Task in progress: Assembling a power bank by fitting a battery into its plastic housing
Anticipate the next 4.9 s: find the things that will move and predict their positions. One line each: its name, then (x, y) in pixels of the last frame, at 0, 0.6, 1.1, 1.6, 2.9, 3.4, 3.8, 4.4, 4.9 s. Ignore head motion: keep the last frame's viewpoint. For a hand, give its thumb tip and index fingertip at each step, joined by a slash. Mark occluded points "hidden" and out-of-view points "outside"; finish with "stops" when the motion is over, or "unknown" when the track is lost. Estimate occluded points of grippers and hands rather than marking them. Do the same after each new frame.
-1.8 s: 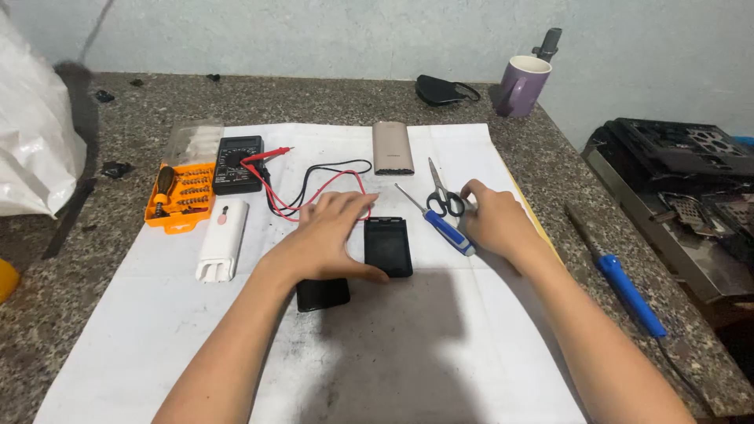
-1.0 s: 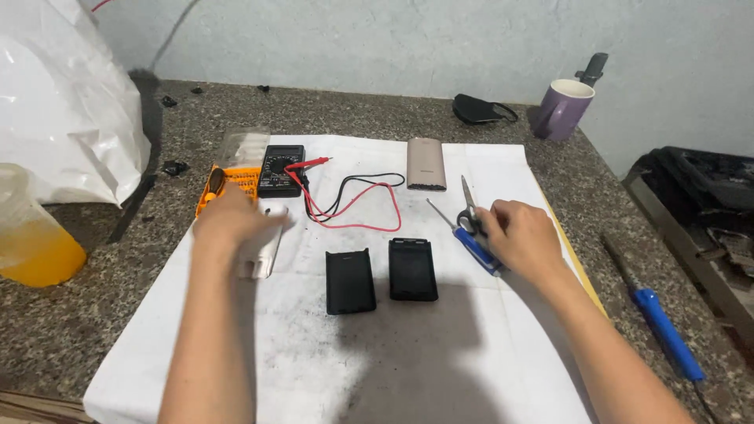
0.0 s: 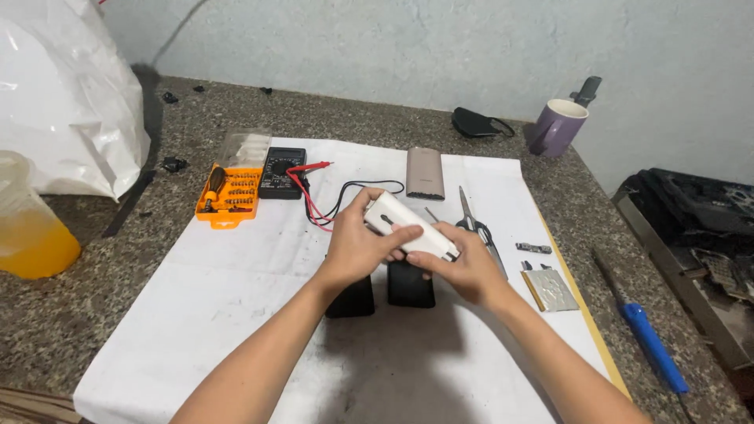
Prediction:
white cleaning brush: (410, 228) (440, 230) (484, 219) (488, 216) (482, 232) (482, 231) (480, 245) (480, 225) (478, 226)
black plastic housing half: (411, 280) (411, 280) (411, 280) (414, 269) (413, 271) (413, 271) (414, 268) (395, 240) (398, 247)
left hand: (421, 231)/(394, 205) (391, 215)/(385, 197) (414, 286)/(419, 227) (412, 319)/(414, 232) (413, 316)/(417, 239) (413, 316)/(417, 239) (417, 312)/(421, 233) (396, 226)/(397, 211) (398, 231)/(400, 219)
right hand: (408, 256)/(413, 239) (443, 240)/(453, 242) (453, 219)/(458, 230) (461, 218)/(477, 214) (452, 239)/(459, 223) (454, 241)/(459, 222) (453, 267)/(455, 245) (455, 245)/(458, 212) (447, 237)/(455, 206)

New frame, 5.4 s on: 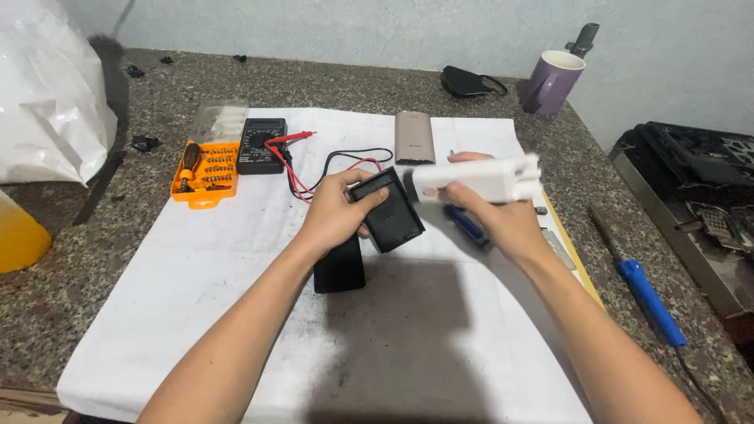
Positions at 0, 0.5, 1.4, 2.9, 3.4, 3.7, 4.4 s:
black plastic housing half: (386, 211) (382, 209) (379, 205) (379, 201) (375, 197) stops
left hand: (386, 195)/(384, 186) (384, 193)/(381, 186) (375, 193)/(375, 179) (376, 183)/(372, 173) (372, 182)/(368, 172) (372, 179)/(366, 170) (391, 189)/(388, 176)
right hand: (443, 195)/(449, 165) (445, 184)/(447, 173) (444, 204)/(453, 187) (458, 174)/(466, 160) (454, 171)/(458, 155) (452, 172)/(455, 156) (434, 188)/(443, 160)

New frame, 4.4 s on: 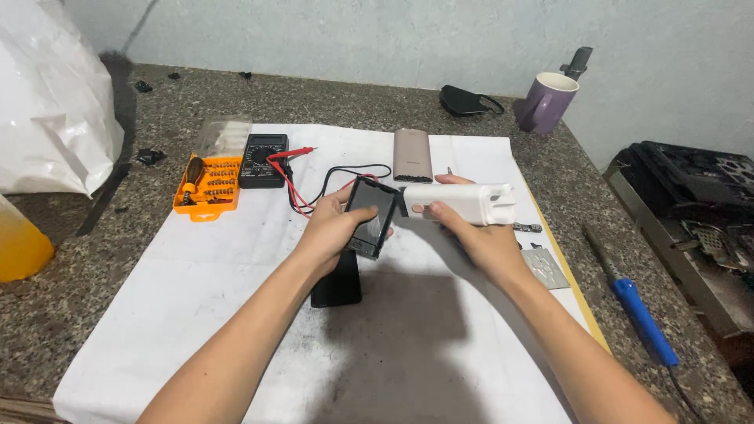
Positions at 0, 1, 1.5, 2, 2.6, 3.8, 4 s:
white cleaning brush: (457, 203) (456, 210) (452, 215) (443, 221) (439, 223) (423, 243) (424, 238)
black plastic housing half: (370, 217) (364, 222) (365, 223) (365, 223) (363, 216) (355, 207) (352, 205)
left hand: (388, 207)/(385, 194) (376, 206)/(375, 207) (378, 208)/(376, 208) (375, 207)/(374, 202) (366, 200)/(364, 193) (356, 189)/(357, 184) (353, 186)/(353, 182)
right hand: (429, 207)/(438, 180) (431, 220)/(433, 194) (424, 228)/(427, 197) (419, 236)/(417, 201) (413, 243)/(416, 200) (405, 264)/(394, 222) (404, 259)/(397, 218)

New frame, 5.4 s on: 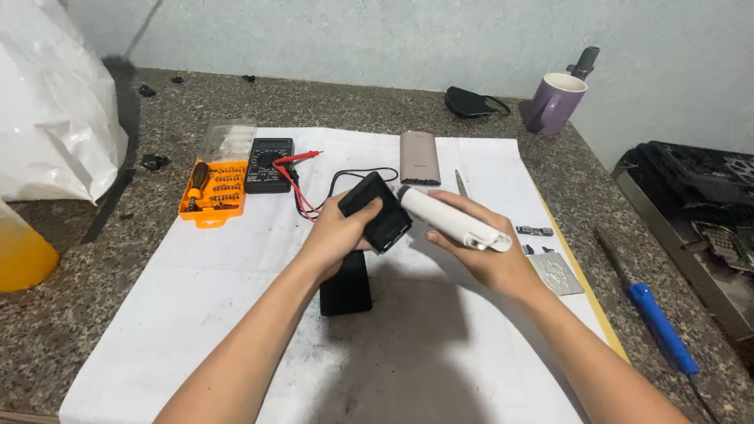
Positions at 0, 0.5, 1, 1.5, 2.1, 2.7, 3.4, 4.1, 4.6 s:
white cleaning brush: (452, 219) (465, 221) (437, 264) (425, 267) (461, 218) (435, 235) (426, 242) (441, 226) (453, 217)
black plastic housing half: (376, 212) (368, 215) (370, 225) (367, 223) (372, 221) (379, 226) (376, 222) (391, 240) (401, 243)
left hand: (387, 197)/(384, 198) (370, 208)/(380, 176) (371, 217)/(388, 188) (376, 218)/(387, 190) (386, 203)/(390, 188) (395, 199)/(400, 200) (384, 195)/(394, 196) (357, 188)/(408, 207) (370, 195)/(409, 208)
right hand: (423, 238)/(429, 196) (445, 244)/(435, 201) (436, 285)/(403, 248) (429, 283)/(395, 256) (427, 232)/(435, 220) (409, 249)/(428, 234) (413, 234)/(432, 225) (421, 234)/(415, 211) (430, 230)/(429, 220)

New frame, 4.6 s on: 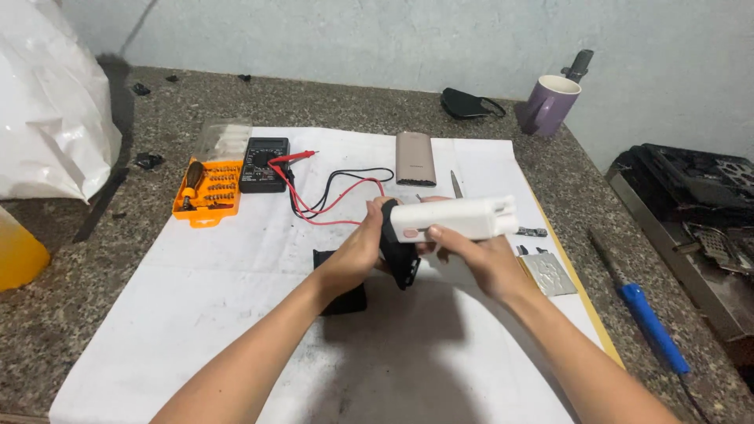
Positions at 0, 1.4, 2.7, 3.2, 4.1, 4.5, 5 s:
white cleaning brush: (450, 219) (440, 230) (433, 236) (437, 240) (424, 250) (456, 222) (430, 240)
black plastic housing half: (398, 245) (388, 239) (384, 242) stops
left hand: (367, 197)/(407, 210) (360, 197)/(396, 206) (356, 204)/(394, 213) (354, 199)/(391, 202) (354, 206)/(406, 218) (339, 191)/(409, 211) (347, 203)/(403, 217)
right hand: (427, 232)/(426, 222) (403, 232)/(418, 203) (404, 244)/(409, 217) (398, 248)/(406, 219) (397, 262)/(394, 264) (445, 236)/(428, 222) (402, 251)/(406, 257)

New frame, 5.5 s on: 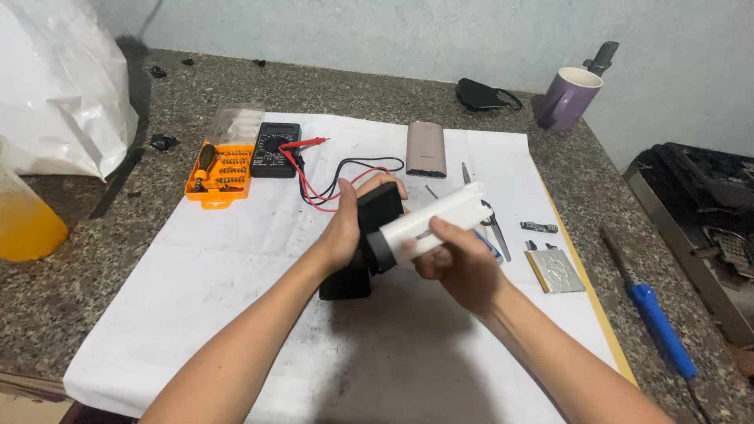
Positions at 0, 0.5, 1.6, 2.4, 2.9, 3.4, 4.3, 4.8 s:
white cleaning brush: (429, 226) (455, 216) (439, 226) (426, 230) (455, 219) (447, 224) (430, 237) (447, 215)
black plastic housing half: (381, 224) (379, 219) (373, 221) (379, 219) (390, 241) (391, 240) stops
left hand: (341, 177)/(408, 203) (334, 170)/(402, 190) (338, 184)/(389, 186) (343, 177)/(410, 200) (354, 175)/(425, 205) (353, 174)/(416, 210) (368, 187)/(423, 221) (360, 177)/(414, 209)
right hand: (433, 215)/(413, 235) (424, 224)/(429, 208) (381, 244)/(389, 231) (415, 233)/(413, 226) (419, 233)/(427, 217) (416, 235)/(422, 206) (407, 255)/(413, 256) (415, 216)/(418, 228)

